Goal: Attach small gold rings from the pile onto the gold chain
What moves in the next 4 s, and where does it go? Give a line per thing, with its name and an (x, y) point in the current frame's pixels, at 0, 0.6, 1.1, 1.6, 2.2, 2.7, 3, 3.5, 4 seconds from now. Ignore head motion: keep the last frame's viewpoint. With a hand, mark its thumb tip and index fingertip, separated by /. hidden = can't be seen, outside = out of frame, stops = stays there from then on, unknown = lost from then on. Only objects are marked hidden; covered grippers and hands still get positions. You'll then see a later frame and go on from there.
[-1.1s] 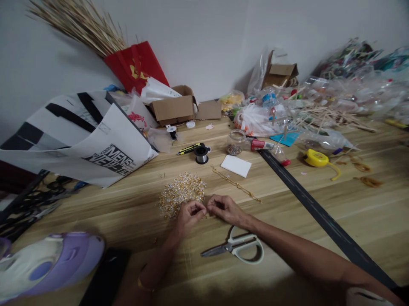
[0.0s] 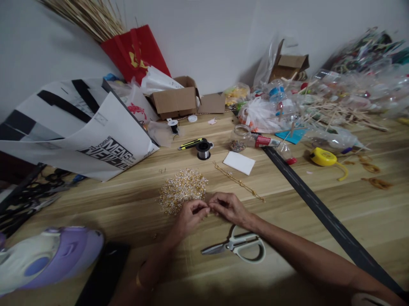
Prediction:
white-handled scissors: (235, 244) (235, 244) (235, 244) (233, 246) (243, 226) (239, 229) (232, 227) stops
right hand: (210, 205)/(210, 209) (211, 203)/(212, 206) (214, 199)/(215, 200) (251, 249)/(226, 237) (256, 248)/(238, 223) (243, 259)/(234, 228) (234, 256)/(227, 225) (231, 238)/(225, 224) (233, 233)/(227, 225)

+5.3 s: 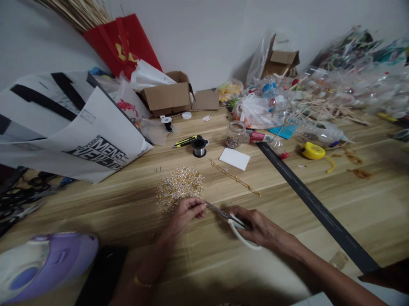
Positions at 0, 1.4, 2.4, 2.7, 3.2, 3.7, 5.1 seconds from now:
white-handled scissors: (234, 221) (233, 239) stops
thin gold chain: hidden (204, 212) (202, 214) (198, 216) (192, 219) (184, 223) (176, 223)
left hand: (208, 207)/(206, 208) (204, 205)/(205, 205) (180, 228)/(183, 228) (177, 230)/(180, 234) (171, 230)/(174, 232) (160, 238)/(162, 236) (142, 224)/(145, 223)
right hand: (236, 230)/(229, 223) (209, 207)/(210, 211) (225, 203)/(223, 206) (224, 204)/(220, 207) (218, 208)/(216, 211) (219, 212)/(219, 213) (216, 214)/(215, 217)

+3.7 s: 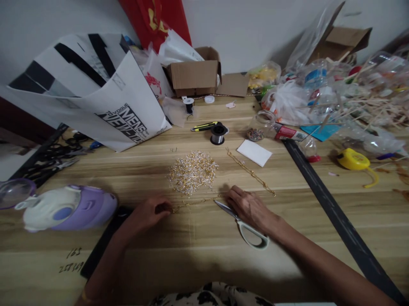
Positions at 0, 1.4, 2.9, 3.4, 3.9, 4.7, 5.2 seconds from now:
thin gold chain: (192, 202) (186, 201) (213, 200) (218, 201) (200, 203) stops
left hand: (169, 210)/(171, 209) (155, 194)/(157, 194) (206, 200)/(206, 206) (215, 204)/(215, 207) (214, 202)/(214, 207) (212, 197)/(214, 202) (206, 183)/(208, 186)
right hand: (229, 200)/(228, 201) (226, 201)/(224, 204) (227, 201)/(224, 201) (225, 200)/(224, 201) (233, 177)/(232, 179) (225, 172)/(224, 172) (219, 174)/(218, 173)

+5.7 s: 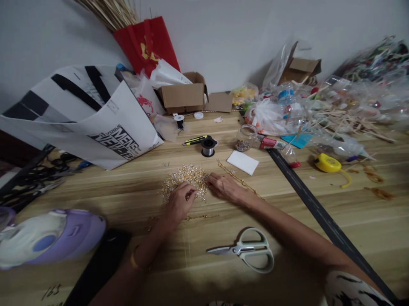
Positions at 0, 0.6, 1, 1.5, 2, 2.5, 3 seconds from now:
left hand: (195, 191)/(198, 193) (203, 195)/(205, 197) (203, 197)/(205, 200) (204, 196)/(207, 198) (209, 206)/(212, 210) stops
right hand: (210, 184)/(210, 185) (214, 191)/(214, 193) (215, 198)/(214, 197) (217, 196)/(218, 200) (223, 209)/(221, 212) (217, 206)/(216, 208) (215, 206)/(213, 206)

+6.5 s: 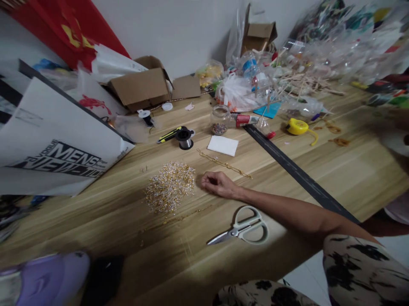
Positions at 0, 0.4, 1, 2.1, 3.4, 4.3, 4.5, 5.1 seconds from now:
thin gold chain: (174, 220) (174, 220) (174, 220) (165, 223) (159, 224) (159, 225) (159, 225) (200, 202)
right hand: (203, 186)/(205, 188) (203, 185)/(205, 187) (203, 186)/(205, 187) (203, 185)/(205, 187) (206, 198)/(206, 200) stops

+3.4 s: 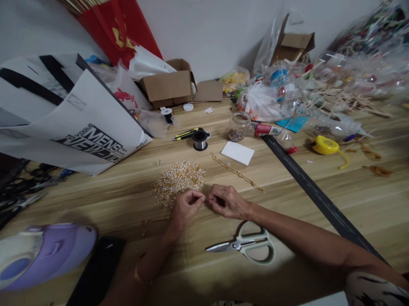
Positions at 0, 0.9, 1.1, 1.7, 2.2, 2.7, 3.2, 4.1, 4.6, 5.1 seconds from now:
thin gold chain: (162, 218) (163, 218) (163, 218) (205, 205) stops

